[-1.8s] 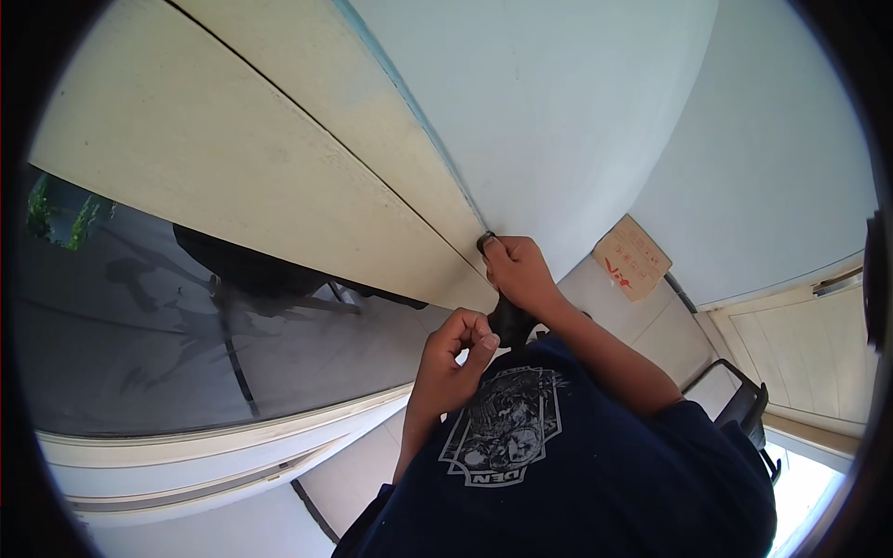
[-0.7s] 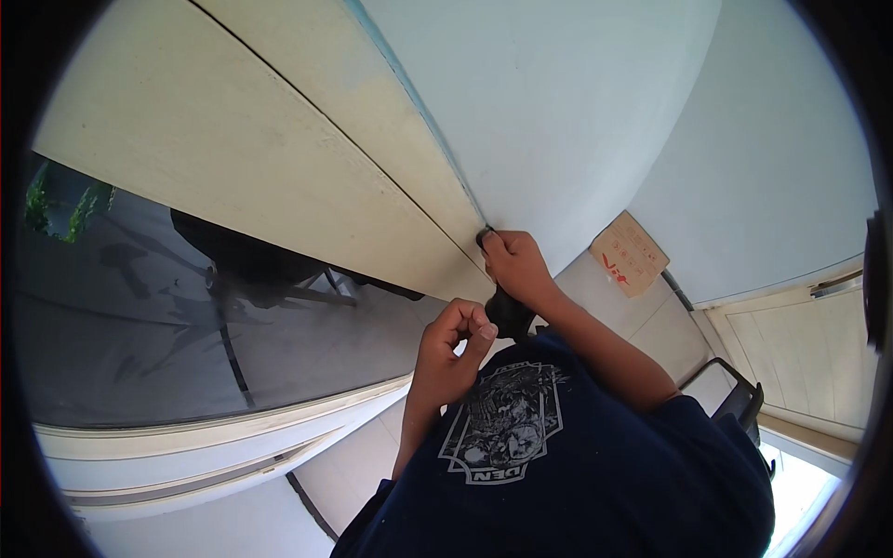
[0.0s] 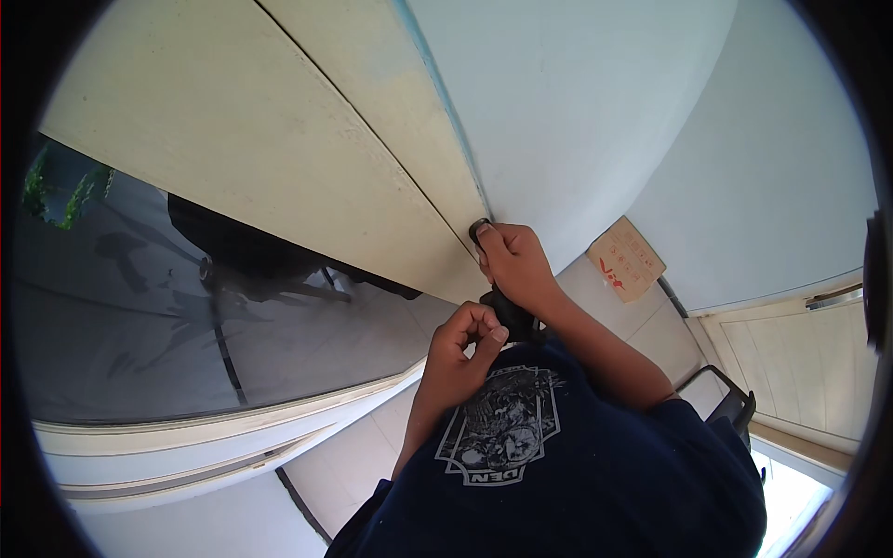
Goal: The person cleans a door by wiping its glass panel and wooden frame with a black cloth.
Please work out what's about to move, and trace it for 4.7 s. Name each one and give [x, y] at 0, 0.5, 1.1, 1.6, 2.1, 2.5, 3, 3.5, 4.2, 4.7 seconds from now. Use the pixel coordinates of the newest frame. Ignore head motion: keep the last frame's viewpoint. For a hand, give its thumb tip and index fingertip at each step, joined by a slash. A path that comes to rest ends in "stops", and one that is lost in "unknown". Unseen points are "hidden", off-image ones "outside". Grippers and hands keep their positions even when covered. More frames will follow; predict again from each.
right hand: [483, 227]/[490, 263] [492, 225]/[496, 261] [494, 232]/[499, 268] [492, 230]/[498, 268] [491, 245]/[497, 276] [492, 234]/[497, 264] [486, 231]/[493, 265] [490, 236]/[494, 270] stops

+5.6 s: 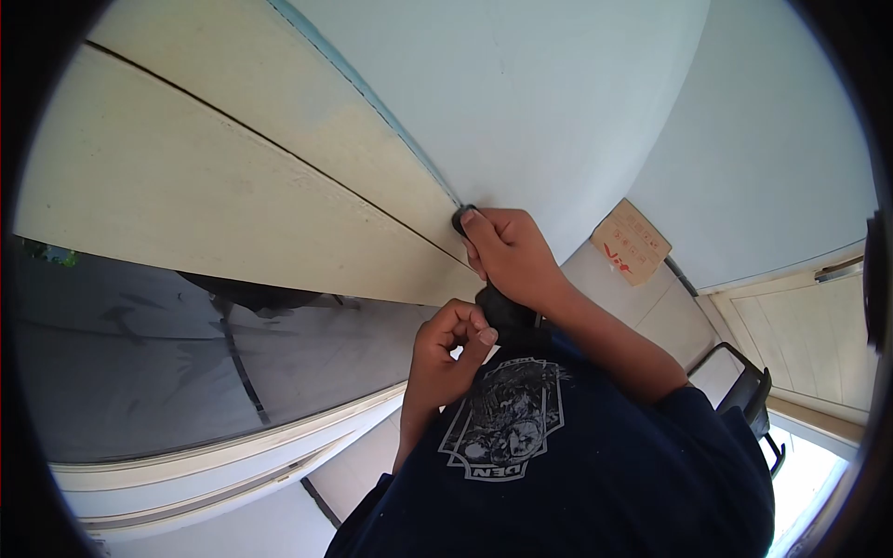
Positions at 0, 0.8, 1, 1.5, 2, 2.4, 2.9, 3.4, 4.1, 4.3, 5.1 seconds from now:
black cloth: [505, 311] [511, 335] [510, 356] [528, 353] [638, 257] [558, 286] [533, 304] [481, 312] [470, 297] stops
left hand: [490, 332]/[480, 331] [470, 327]/[458, 316] [479, 347]/[456, 302] [556, 359]/[547, 339] [563, 311]/[554, 311] [545, 315]/[552, 321] [500, 309]/[513, 331] [470, 337]/[465, 352] [463, 323]/[462, 336] [460, 325]/[458, 338] [461, 328]/[451, 340]
right hand: [468, 215]/[477, 258] [515, 323]/[495, 319] [504, 353]/[489, 340] [527, 345]/[542, 336] [574, 321]/[584, 311] [560, 284]/[562, 293] [492, 238]/[494, 255] [490, 238]/[486, 259] [487, 227]/[479, 248] [492, 234]/[483, 254] [485, 228]/[480, 253]

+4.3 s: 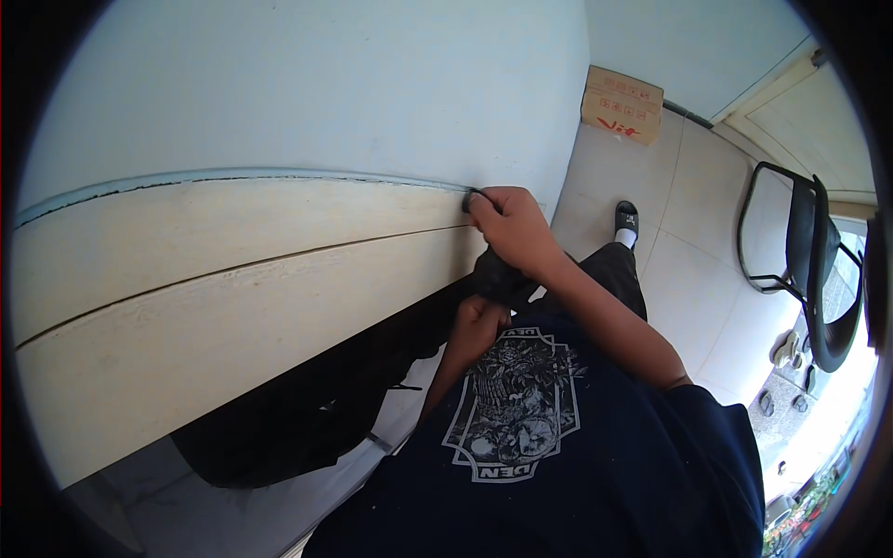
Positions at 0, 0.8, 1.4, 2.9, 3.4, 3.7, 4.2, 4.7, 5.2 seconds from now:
black cloth: [500, 278] [494, 282] [494, 287] [523, 273] [523, 275] [528, 270] [527, 267] [534, 267] [514, 288]
left hand: [499, 304]/[504, 317] [501, 307]/[498, 324] [504, 308]/[502, 324] [510, 306]/[504, 331] [514, 302]/[508, 328] [517, 298]/[512, 326] [516, 298]/[510, 324] [516, 303]/[510, 329] [515, 309]/[509, 334]
right hand: [472, 199]/[477, 224] [458, 201]/[471, 229] [462, 205]/[472, 233] [474, 206]/[487, 232] [471, 208]/[482, 231] [475, 206]/[486, 229] [475, 203]/[487, 223] [489, 212]/[499, 228] [468, 217]/[479, 239]

